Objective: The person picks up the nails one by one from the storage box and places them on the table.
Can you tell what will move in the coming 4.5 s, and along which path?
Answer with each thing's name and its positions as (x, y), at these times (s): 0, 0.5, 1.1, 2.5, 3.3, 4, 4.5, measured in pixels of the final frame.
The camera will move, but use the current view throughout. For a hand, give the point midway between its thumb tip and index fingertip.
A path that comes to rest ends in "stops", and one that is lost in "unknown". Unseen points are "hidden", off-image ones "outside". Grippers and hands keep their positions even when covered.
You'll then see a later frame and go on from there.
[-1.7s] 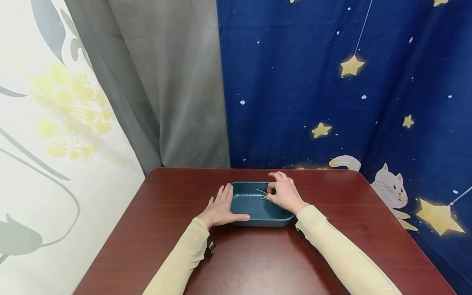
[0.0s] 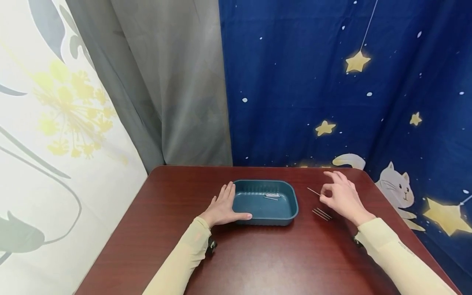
thin metal nail: (313, 192) (322, 201) (326, 208) (329, 210) stops
right hand: (319, 197) (327, 208) (330, 213) (322, 206) (288, 196) unknown

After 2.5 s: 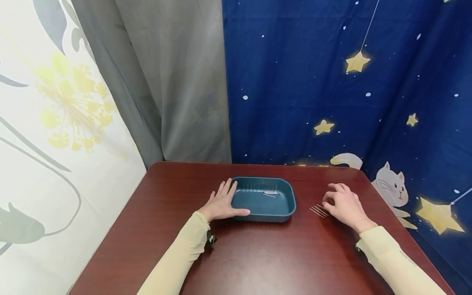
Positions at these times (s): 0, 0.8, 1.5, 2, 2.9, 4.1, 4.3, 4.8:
thin metal nail: (270, 196) (270, 196) (270, 196) (270, 196) (272, 203) (252, 202) (247, 200) (227, 190)
left hand: (237, 197) (261, 189) (260, 194) (260, 195) (265, 203) (240, 205) (235, 203) (216, 194)
right hand: (320, 204) (286, 194) unknown

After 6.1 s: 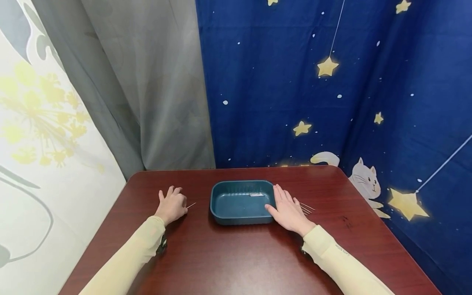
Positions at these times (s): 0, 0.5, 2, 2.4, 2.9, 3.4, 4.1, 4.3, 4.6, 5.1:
thin metal nail: hidden hidden hidden (255, 196) (246, 195) (243, 192) (231, 186) (223, 185) (213, 188) (199, 195)
left hand: (180, 210) (189, 194) (250, 195) (245, 195) (235, 195) (232, 193) (219, 189) (212, 188) (202, 192) (187, 200)

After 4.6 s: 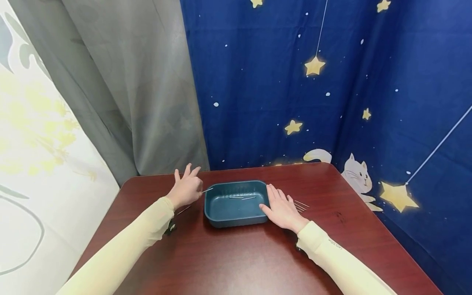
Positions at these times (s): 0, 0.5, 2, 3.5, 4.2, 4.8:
thin metal nail: (207, 190) (194, 198) (185, 208) hidden hidden hidden
left hand: (196, 195) (181, 203) (181, 204) (228, 194) (230, 199) (232, 199)

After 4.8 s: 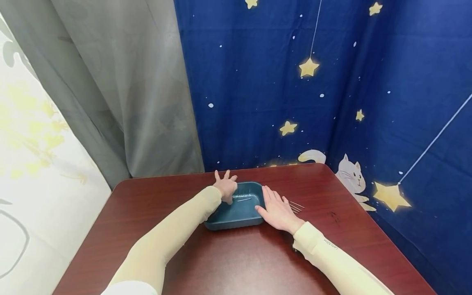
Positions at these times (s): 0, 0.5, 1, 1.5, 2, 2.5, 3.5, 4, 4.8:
thin metal nail: (237, 196) (233, 191) (224, 186) (213, 186) (189, 193) (187, 210) (185, 214) stops
left hand: (227, 200) (223, 196) (215, 193) (201, 193) (179, 199) (175, 215) (174, 215) (197, 194) (246, 195)

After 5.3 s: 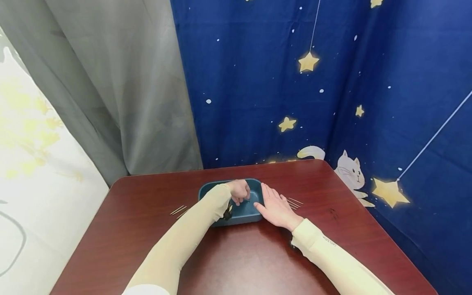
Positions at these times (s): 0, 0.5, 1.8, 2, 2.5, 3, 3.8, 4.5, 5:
thin metal nail: hidden (245, 200) (245, 201) (245, 199) (242, 202) (226, 197) (188, 203) (186, 217) (187, 216)
left hand: (245, 198) (241, 207) (235, 201) (235, 201) (230, 208) (213, 206) (177, 212) (176, 224) (175, 223)

